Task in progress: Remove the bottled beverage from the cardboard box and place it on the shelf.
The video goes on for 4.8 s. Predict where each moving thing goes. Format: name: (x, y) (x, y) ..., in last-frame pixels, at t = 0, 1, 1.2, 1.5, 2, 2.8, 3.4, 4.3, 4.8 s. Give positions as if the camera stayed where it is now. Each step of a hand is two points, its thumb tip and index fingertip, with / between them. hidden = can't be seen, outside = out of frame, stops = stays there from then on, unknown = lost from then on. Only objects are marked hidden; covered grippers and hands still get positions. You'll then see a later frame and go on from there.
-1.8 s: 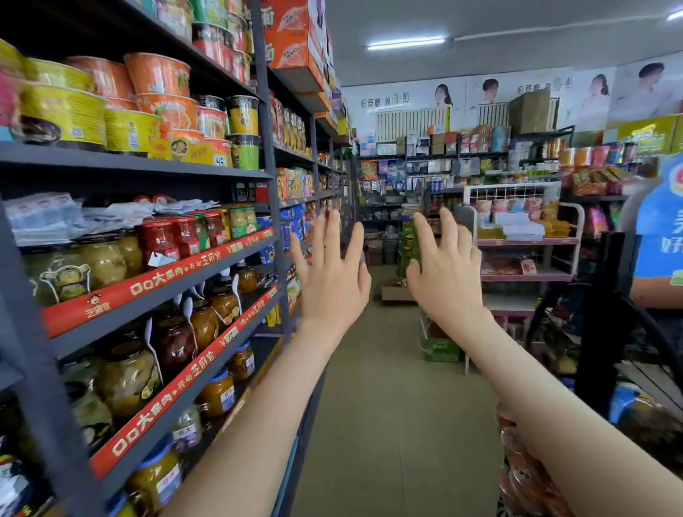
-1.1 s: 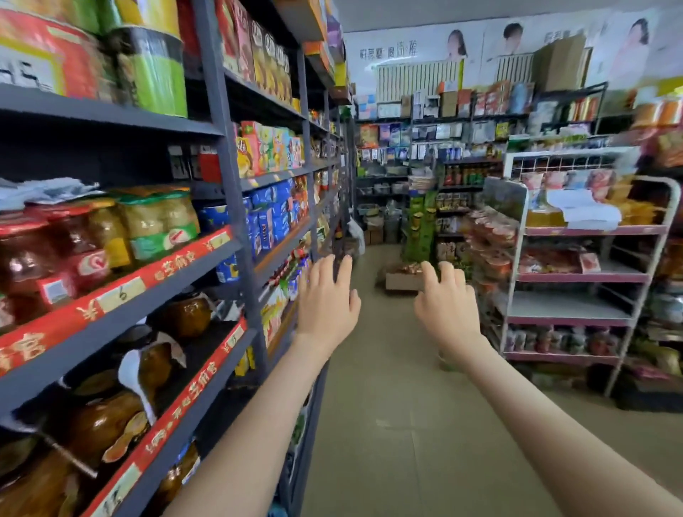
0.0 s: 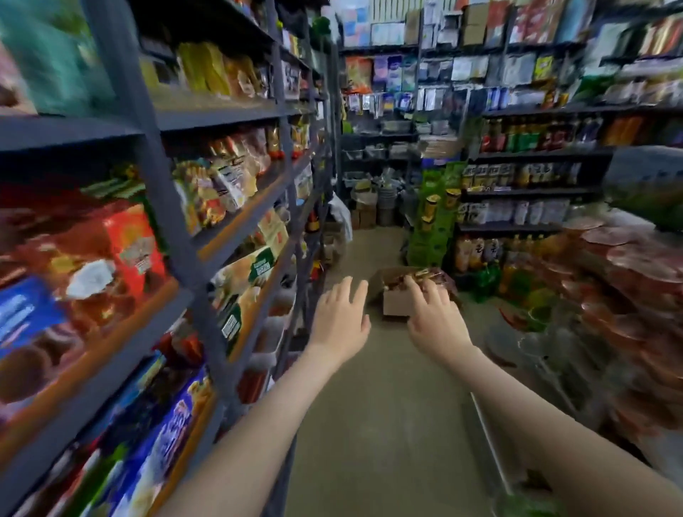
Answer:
gold and red drink bottle with white cap: hidden hidden hidden hidden (439, 245) (439, 245) (431, 272) (442, 284) (444, 271)
gold and red drink bottle with white cap: hidden hidden hidden hidden (436, 288) (436, 288) (436, 288) (436, 288) (439, 269)
left hand: (366, 311)/(363, 275) (426, 185)/(424, 175) (437, 186)/(434, 178) (448, 181)/(446, 175) (442, 195)/(434, 192) (445, 243)/(435, 245) (449, 279)/(437, 281) (441, 283)/(441, 288) (444, 268)/(443, 276)
right hand: (412, 315)/(410, 274) (441, 193)/(442, 182) (448, 190)/(448, 181) (456, 185)/(454, 177) (449, 199)/(441, 195) (454, 242)/(442, 241) (441, 275)/(431, 271) (441, 280)/(433, 281) (447, 269)/(434, 265)

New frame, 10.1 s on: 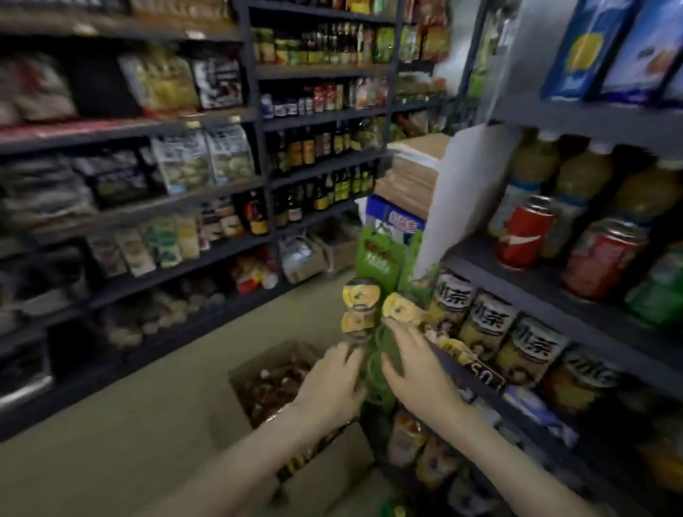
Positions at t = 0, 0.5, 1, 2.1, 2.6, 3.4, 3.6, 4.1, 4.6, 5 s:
gold and red drink bottle with white cap: hidden (298, 445) (298, 445) (513, 334) outside outside outside hidden hidden hidden
left hand: (365, 380)/(362, 355) (250, 415)/(251, 402) (257, 445)/(259, 446) (532, 318)/(527, 283) outside outside outside (367, 328)/(374, 320) (246, 360)/(247, 354) (267, 406)/(268, 395)
right hand: (379, 349)/(381, 311) (303, 398)/(302, 371) (290, 448)/(288, 417) (490, 356)/(517, 305) outside outside outside (389, 309)/(387, 289) (297, 351)/(299, 338) (308, 400)/(311, 385)

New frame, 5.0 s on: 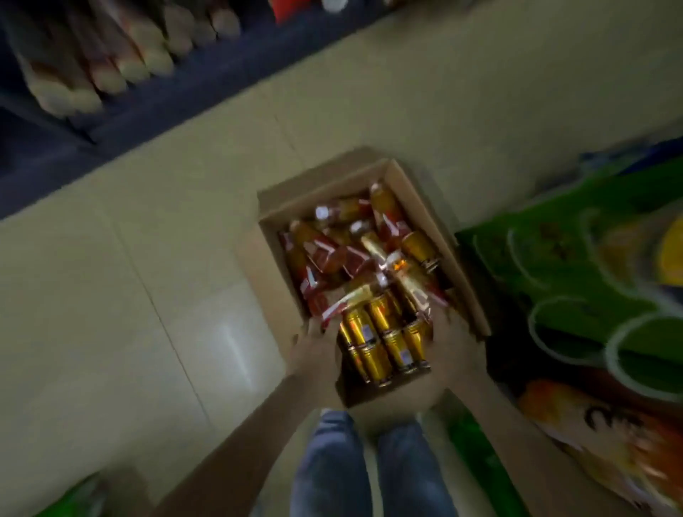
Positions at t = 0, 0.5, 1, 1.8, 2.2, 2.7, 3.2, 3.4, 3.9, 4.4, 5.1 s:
gold and red drink bottle with white cap: (416, 285) (414, 282) (455, 349) hidden hidden hidden hidden hidden hidden hidden hidden
gold and red drink bottle with white cap: (348, 296) (352, 296) (373, 344) hidden hidden hidden hidden hidden hidden hidden hidden
left hand: (338, 340)/(339, 306) (361, 306)/(357, 271) (409, 341)/(350, 309) unknown
right hand: (424, 338)/(430, 299) (409, 305)/(431, 272) (421, 371)/(453, 335) unknown

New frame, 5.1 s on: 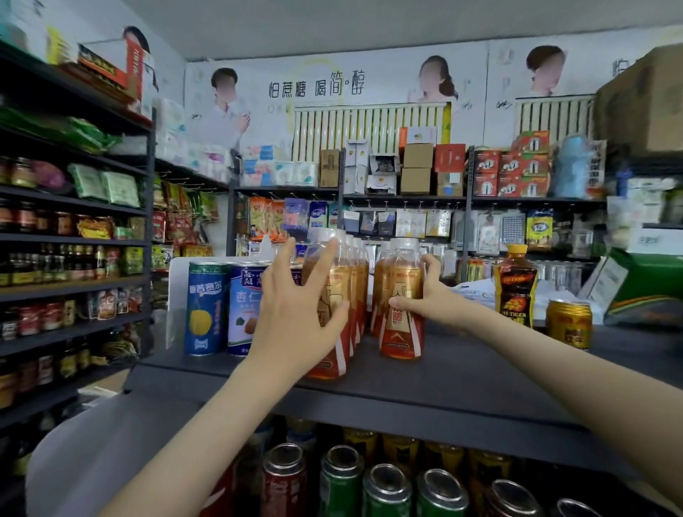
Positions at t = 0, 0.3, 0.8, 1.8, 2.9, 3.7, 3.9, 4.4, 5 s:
gold and red drink bottle with white cap: (402, 298) (394, 298) (381, 294) hidden hidden hidden hidden hidden hidden
left hand: (343, 297)/(335, 233) (350, 322)/(348, 266) (347, 320)/(345, 272) outside outside outside outside outside outside
right hand: (391, 304)/(420, 256) (388, 326)/(388, 259) (380, 320)/(375, 256) outside outside outside outside outside outside

